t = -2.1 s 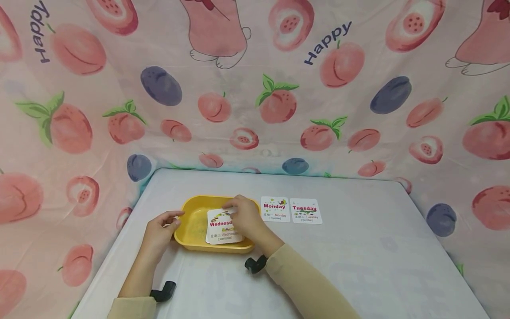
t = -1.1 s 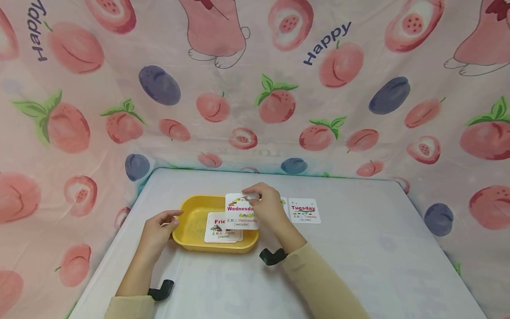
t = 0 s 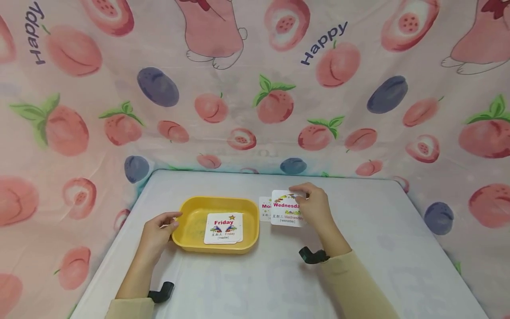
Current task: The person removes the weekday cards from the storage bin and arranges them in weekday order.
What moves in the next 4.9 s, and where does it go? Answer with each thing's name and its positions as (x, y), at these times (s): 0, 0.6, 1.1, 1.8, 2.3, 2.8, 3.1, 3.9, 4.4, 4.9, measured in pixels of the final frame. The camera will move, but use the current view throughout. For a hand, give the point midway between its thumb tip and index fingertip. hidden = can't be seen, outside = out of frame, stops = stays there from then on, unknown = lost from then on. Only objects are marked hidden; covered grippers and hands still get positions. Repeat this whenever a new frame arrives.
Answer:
Wednesday card: (288, 208) (315, 212) (331, 214) (338, 215) (335, 213) stops
right hand: (294, 193) (321, 197) (335, 199) (341, 201) (339, 201) (339, 201) (338, 199) (327, 190) (310, 192) (293, 190)

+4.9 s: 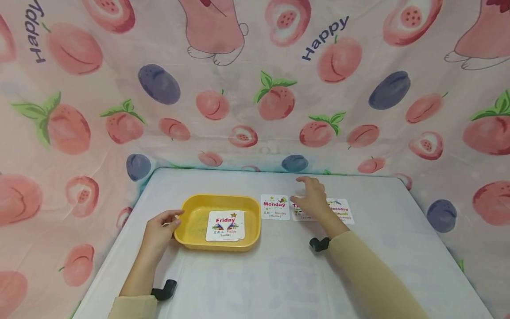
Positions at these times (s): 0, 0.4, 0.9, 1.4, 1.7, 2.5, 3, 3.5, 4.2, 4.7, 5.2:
right hand: (295, 188) (278, 191) (259, 194) (243, 201) (235, 206) (222, 220) (225, 220) (226, 223) (226, 224) (226, 223) (228, 217)

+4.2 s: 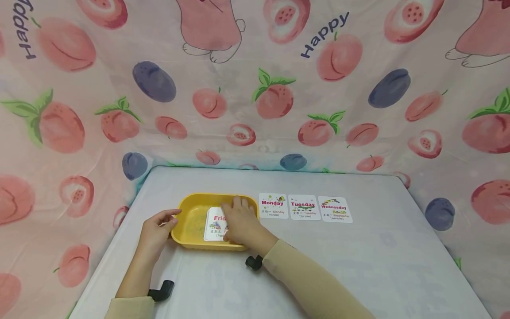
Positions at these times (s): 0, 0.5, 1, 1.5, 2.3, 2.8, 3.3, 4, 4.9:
Friday card: (223, 223) (223, 222) (224, 221) (223, 221) (221, 221) (222, 217) (231, 213) (257, 209) (287, 221)
right hand: (224, 224) (224, 223) (226, 216) (228, 214) (229, 208) (231, 205) (241, 200) (268, 197) (297, 209)

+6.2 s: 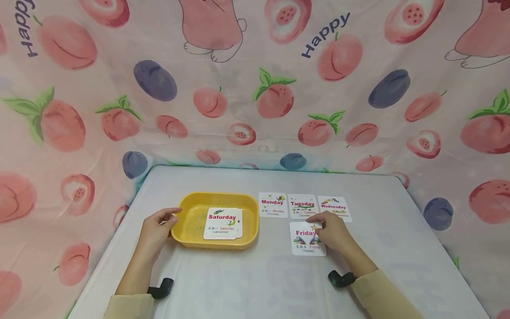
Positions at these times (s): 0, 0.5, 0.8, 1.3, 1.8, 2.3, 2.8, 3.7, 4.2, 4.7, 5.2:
right hand: (313, 227) (314, 226) (316, 226) (316, 225) (314, 220) (308, 212) (298, 206) (268, 204) (252, 206) (235, 210) (219, 215)

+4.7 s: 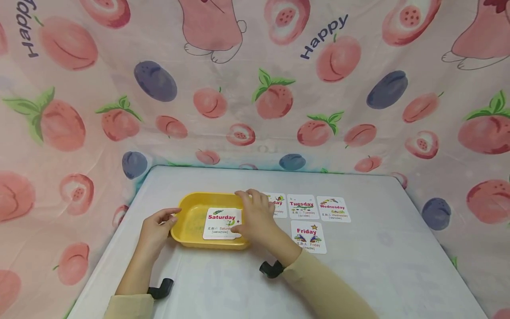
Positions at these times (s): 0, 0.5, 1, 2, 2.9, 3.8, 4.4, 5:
right hand: (234, 210) (218, 214) (216, 216) (221, 220) (224, 218) (228, 210) (232, 207) (233, 204)

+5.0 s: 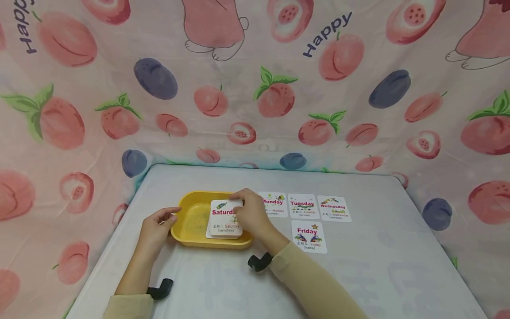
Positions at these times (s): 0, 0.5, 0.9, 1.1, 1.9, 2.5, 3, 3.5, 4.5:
Saturday card: (226, 217) (233, 215) (244, 213) (252, 213) (278, 216) (300, 222) (320, 233) (334, 236) (345, 240)
right hand: (234, 203) (241, 200) (253, 199) (261, 198) (287, 202) (309, 209) (328, 219) (340, 222) (349, 226)

